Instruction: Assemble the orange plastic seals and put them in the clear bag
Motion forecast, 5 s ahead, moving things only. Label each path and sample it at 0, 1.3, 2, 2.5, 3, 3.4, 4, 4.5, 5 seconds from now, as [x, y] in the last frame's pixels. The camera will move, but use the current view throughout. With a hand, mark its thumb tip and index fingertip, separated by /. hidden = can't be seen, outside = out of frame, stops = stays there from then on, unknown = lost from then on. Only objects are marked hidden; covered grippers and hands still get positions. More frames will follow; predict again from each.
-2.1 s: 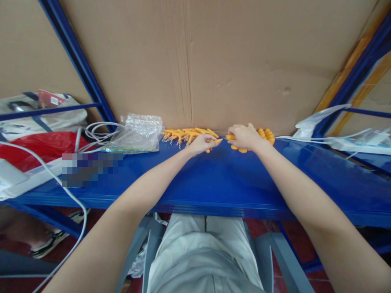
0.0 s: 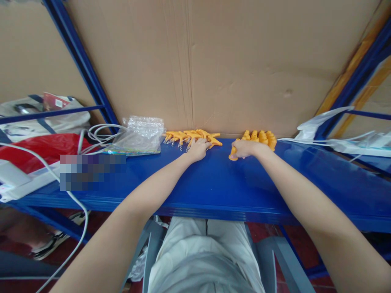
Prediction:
orange T-handle corkscrew piece: [202, 138] [210, 134] [214, 145] [215, 144] [213, 146] [214, 144] [213, 138] [212, 145] [210, 148]
orange bell-shaped plastic sleeve: [233, 154] [230, 145] [230, 147] [230, 145] [226, 147] [225, 145] [223, 138] [224, 145] [221, 147]
left hand: [205, 147]/[212, 146] [208, 136]/[209, 136] [212, 147]/[212, 148] [212, 146]/[214, 146] [214, 148]/[217, 147] [212, 147]/[214, 147] [208, 140]/[209, 140] [210, 148]/[208, 148] [208, 150]/[207, 150]
right hand: [231, 158]/[233, 158] [232, 149]/[228, 144] [231, 151]/[229, 148] [230, 149]/[226, 146] [224, 151]/[219, 149] [223, 150]/[218, 145] [222, 142]/[220, 138] [221, 149]/[218, 144] [222, 148]/[225, 146]

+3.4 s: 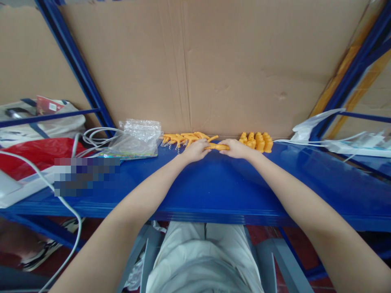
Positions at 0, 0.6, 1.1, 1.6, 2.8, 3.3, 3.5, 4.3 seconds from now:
left hand: [209, 149]/[211, 150] [205, 142]/[206, 142] [207, 151]/[205, 151] stops
right hand: [221, 152]/[216, 147] [219, 144]/[217, 141] [218, 151]/[215, 146] [220, 150]/[222, 148] [219, 144]/[223, 155] [217, 150]/[219, 149] [219, 145]/[221, 153] [219, 149]/[222, 149]

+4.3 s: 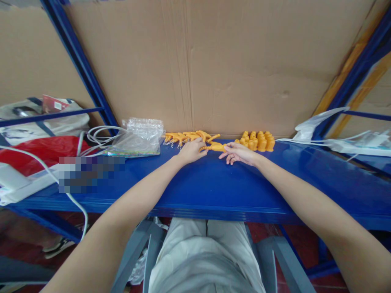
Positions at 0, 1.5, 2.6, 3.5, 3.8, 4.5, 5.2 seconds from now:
orange T-handle corkscrew piece: [208, 148] [209, 149] [238, 121] [243, 122] stops
orange bell-shaped plastic sleeve: [218, 148] [219, 148] [236, 135] [239, 136] stops
left hand: [206, 150]/[206, 150] [207, 150]/[206, 150] [206, 148]/[210, 145] [207, 152]/[210, 151] [208, 156]/[211, 154] [210, 156]/[211, 154] [214, 154]/[220, 156]
right hand: [221, 147]/[224, 148] [218, 150]/[218, 145] [236, 133]/[232, 130] [239, 134]/[235, 133] unknown

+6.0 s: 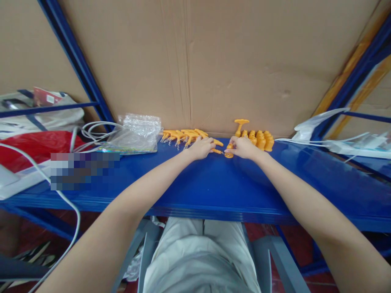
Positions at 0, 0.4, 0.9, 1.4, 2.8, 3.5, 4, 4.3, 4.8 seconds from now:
orange T-handle corkscrew piece: [216, 151] [212, 146] [208, 145] stops
orange bell-shaped plastic sleeve: [230, 151] [228, 152] [230, 145] [230, 146] [224, 144] stops
left hand: [212, 150]/[214, 150] [206, 145]/[209, 143] [202, 144]/[202, 142] [204, 145]/[203, 143] [207, 144]/[208, 142] [208, 145]/[207, 142] stops
right hand: [226, 150]/[228, 146] [224, 152]/[227, 149] [229, 148]/[227, 144] [229, 148]/[225, 145] [226, 144]/[226, 141] [225, 146]/[226, 143] [225, 136]/[224, 148] [223, 143]/[222, 144] [226, 133]/[225, 150]

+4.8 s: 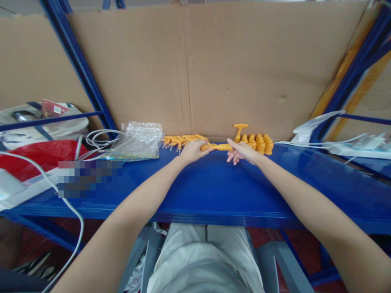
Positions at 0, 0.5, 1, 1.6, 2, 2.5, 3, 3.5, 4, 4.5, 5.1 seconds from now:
orange T-handle corkscrew piece: [209, 147] [208, 146] [208, 146] [209, 147] [209, 147] [209, 148] [209, 147] [209, 147] [209, 148] [215, 136] [230, 123]
orange bell-shaped plastic sleeve: [224, 147] [223, 146] [223, 146] [224, 147] [224, 149] [223, 151] [223, 148] [223, 148] [223, 150] [221, 147] [227, 137]
left hand: [211, 149]/[208, 146] [210, 148]/[207, 145] [210, 148]/[207, 146] [211, 148]/[208, 145] [211, 149]/[208, 146] [211, 150]/[208, 147] [212, 149]/[209, 146] [212, 149]/[209, 146] [211, 150]/[208, 146] [210, 145]/[215, 133] [208, 157]/[211, 155]
right hand: [225, 138]/[225, 154] [224, 145]/[226, 148] [222, 146]/[224, 146] [224, 138]/[224, 151] [225, 138]/[226, 152] [224, 153]/[220, 149] [223, 150]/[219, 148] [223, 150]/[220, 148] [220, 152]/[217, 149] [220, 148]/[213, 147] [230, 133]/[223, 131]

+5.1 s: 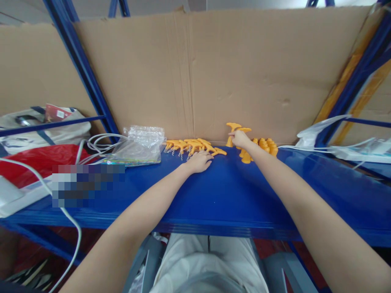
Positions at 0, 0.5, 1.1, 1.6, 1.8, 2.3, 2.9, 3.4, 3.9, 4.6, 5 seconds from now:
orange T-handle corkscrew piece: [219, 152] [218, 152] [218, 152] [222, 156] [225, 157] [225, 158] [227, 162] [221, 163] [211, 155] stops
orange bell-shaped plastic sleeve: hidden hidden hidden [243, 154] [240, 153] [235, 155] [233, 158] [234, 156] [233, 155] [230, 154] [228, 154]
left hand: [210, 161]/[214, 160] [211, 161]/[213, 161] [211, 160]/[213, 163] [219, 165]/[223, 166] [221, 164]/[230, 164] [222, 166]/[226, 165] [223, 164]/[227, 158] [213, 163]/[215, 161] [206, 156]/[206, 153] [207, 156]/[208, 153] [211, 157]/[212, 151]
right hand: [233, 137]/[226, 135] [230, 142]/[226, 137] [235, 142]/[231, 137] [237, 149]/[235, 147] [238, 152]/[232, 150] [235, 154]/[229, 148] [230, 156]/[231, 153] [233, 158]/[233, 155] [234, 157]/[230, 155] [230, 157]/[225, 153] [227, 156]/[222, 152]

